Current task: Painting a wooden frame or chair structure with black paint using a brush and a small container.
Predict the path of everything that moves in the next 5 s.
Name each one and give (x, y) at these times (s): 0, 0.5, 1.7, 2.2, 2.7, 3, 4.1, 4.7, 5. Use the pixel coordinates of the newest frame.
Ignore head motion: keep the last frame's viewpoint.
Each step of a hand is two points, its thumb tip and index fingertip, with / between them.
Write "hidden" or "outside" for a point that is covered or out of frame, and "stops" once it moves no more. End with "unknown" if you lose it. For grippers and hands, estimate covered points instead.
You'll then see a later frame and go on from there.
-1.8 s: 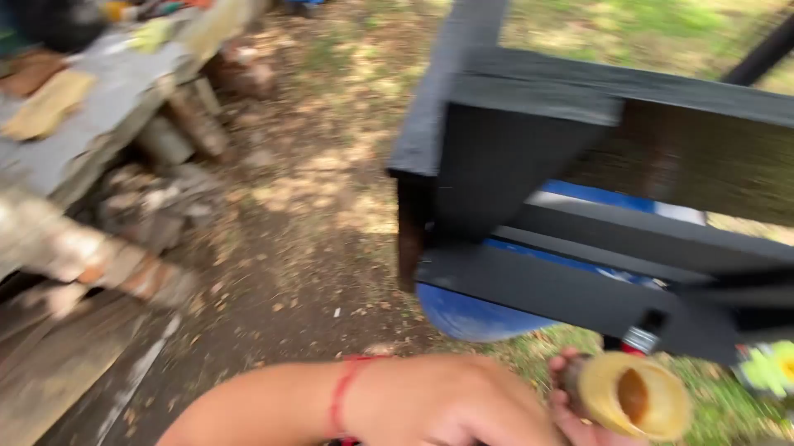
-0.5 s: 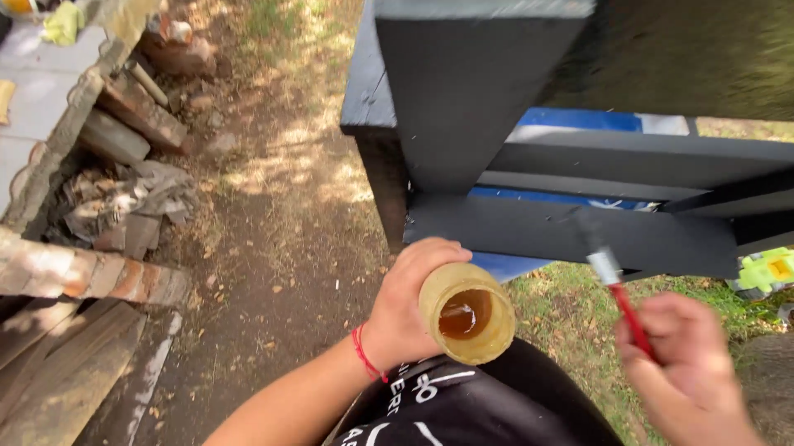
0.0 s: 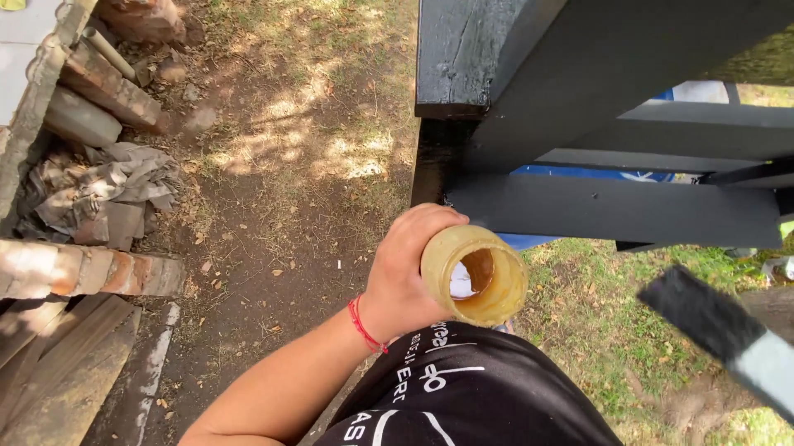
small yellowish jar of varnish: (473, 275) (517, 302) (567, 393) (472, 341) (426, 305) (460, 309) (481, 264) (465, 252) (453, 253)
red-handled paintbrush: (772, 372) (660, 406) outside outside (529, 380) (576, 393) (625, 331) (703, 239) (786, 198)
left hand: (489, 284)/(464, 223) (528, 313)/(505, 258) (581, 400)/(560, 344) (481, 340)/(471, 284) (430, 290)/(424, 242) (460, 290)/(451, 244) (484, 281)/(467, 221) (475, 281)/(458, 218) (461, 279)/(446, 222)
right hand: (753, 407)/(733, 399) outside outside unknown

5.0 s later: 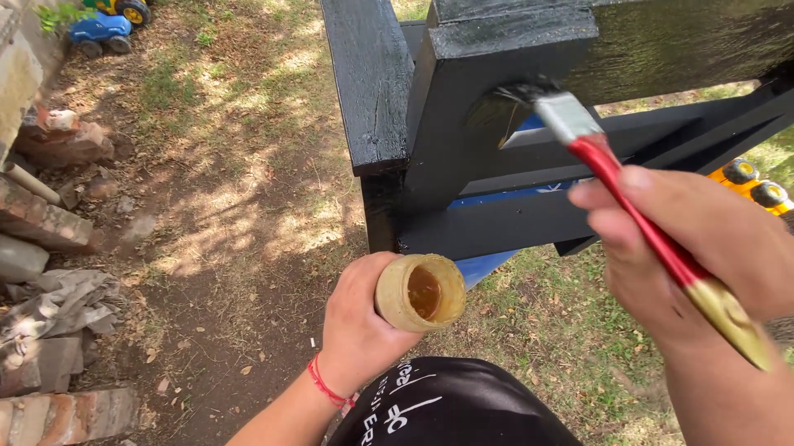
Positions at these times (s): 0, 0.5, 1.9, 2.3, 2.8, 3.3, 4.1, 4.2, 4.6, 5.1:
small yellowish jar of varnish: (419, 292) (389, 296) (359, 348) (345, 349) (298, 350) (288, 356) (276, 399) (272, 391) (216, 357) (217, 336)
red-handled paintbrush: (620, 188) (559, 223) (450, 237) (542, 266) (443, 239) (463, 233) (457, 219) (476, 193) (521, 213) (526, 213)
left hand: (432, 314)/(406, 267) (408, 318)/(380, 272) (384, 353)/(349, 305) (369, 352)/(337, 308) (326, 362)/(302, 311) (319, 374)/(288, 317) (310, 416)/(278, 364) (303, 413)/(271, 355) (249, 385)/(234, 323) (256, 362)/(233, 301)
right hand: (613, 222)/(641, 183) (540, 232)/(551, 213) (447, 245)/(450, 242) (532, 299)/(532, 288) (440, 253)/(431, 247) (460, 244)/(450, 225) (457, 223)/(440, 213) (477, 202)/(461, 184) (509, 231)/(501, 205) (517, 217)/(500, 204)

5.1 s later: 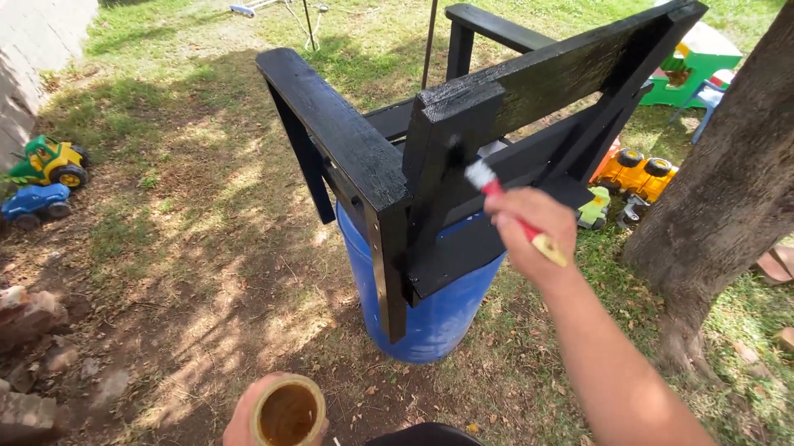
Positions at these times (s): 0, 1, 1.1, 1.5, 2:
small yellowish jar of varnish: (288, 413) (289, 406) (288, 404) (286, 397) (287, 395)
red-handled paintbrush: (506, 208) (630, 132) (635, 161) (481, 202) (591, 116)
right hand: (502, 213)/(487, 209) (642, 143)/(615, 134) (631, 185)/(618, 173) (481, 214)/(463, 202) (599, 133)/(581, 117)

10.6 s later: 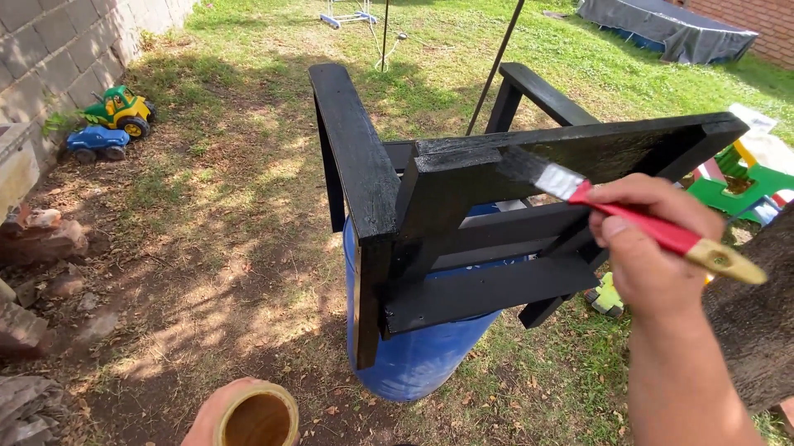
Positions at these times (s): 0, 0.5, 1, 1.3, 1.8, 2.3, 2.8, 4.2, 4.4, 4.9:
small yellowish jar of varnish: hidden hidden (257, 380) (236, 389) (223, 417) (224, 431) outside outside (220, 436) (209, 407)
red-handled paintbrush: (614, 211) (558, 106) (551, 112) (574, 259) (464, 279) (476, 265) (473, 283) (410, 315) (427, 315) (473, 306)
right hand: (604, 213)/(593, 196) (551, 106)/(546, 116) (543, 111)/(544, 118) (561, 265)/(557, 249) (460, 283)/(452, 274) (475, 271)/(468, 271) (471, 293)/(462, 281) (403, 321)/(404, 326) (424, 318)/(412, 319) (475, 297)/(470, 303)

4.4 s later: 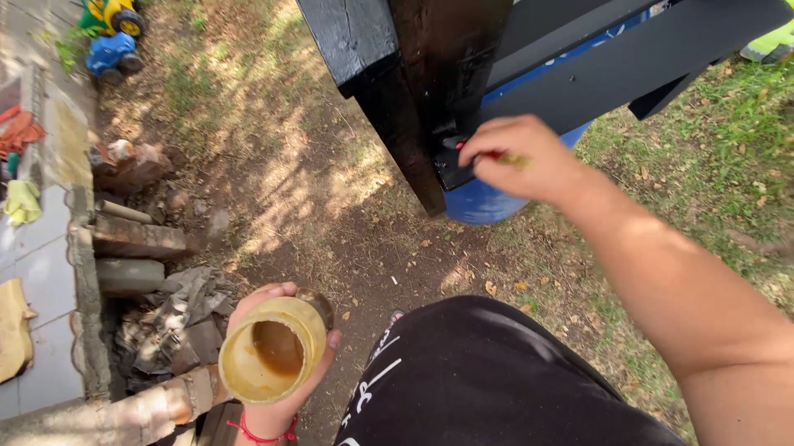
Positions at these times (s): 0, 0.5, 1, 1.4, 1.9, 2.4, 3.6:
small yellowish jar of varnish: (274, 347) (262, 315) (254, 292) (248, 291) (246, 298) (243, 289) (219, 308)
red-handled paintbrush: (481, 151) (548, 119) (571, 114) (486, 152) (518, 136) (497, 176) (500, 208)
left hand: (331, 335)/(274, 293) (320, 311)/(276, 267) (303, 302)/(264, 254) (297, 300)/(262, 256) (289, 310)/(255, 262) (281, 305)/(249, 251) (242, 324)/(235, 272)
right hand: (479, 156)/(462, 161) (550, 105)/(543, 115) (557, 113)/(560, 128) (481, 149)/(475, 155) (502, 144)/(502, 147) (499, 165)/(496, 170) (497, 214)/(494, 201)

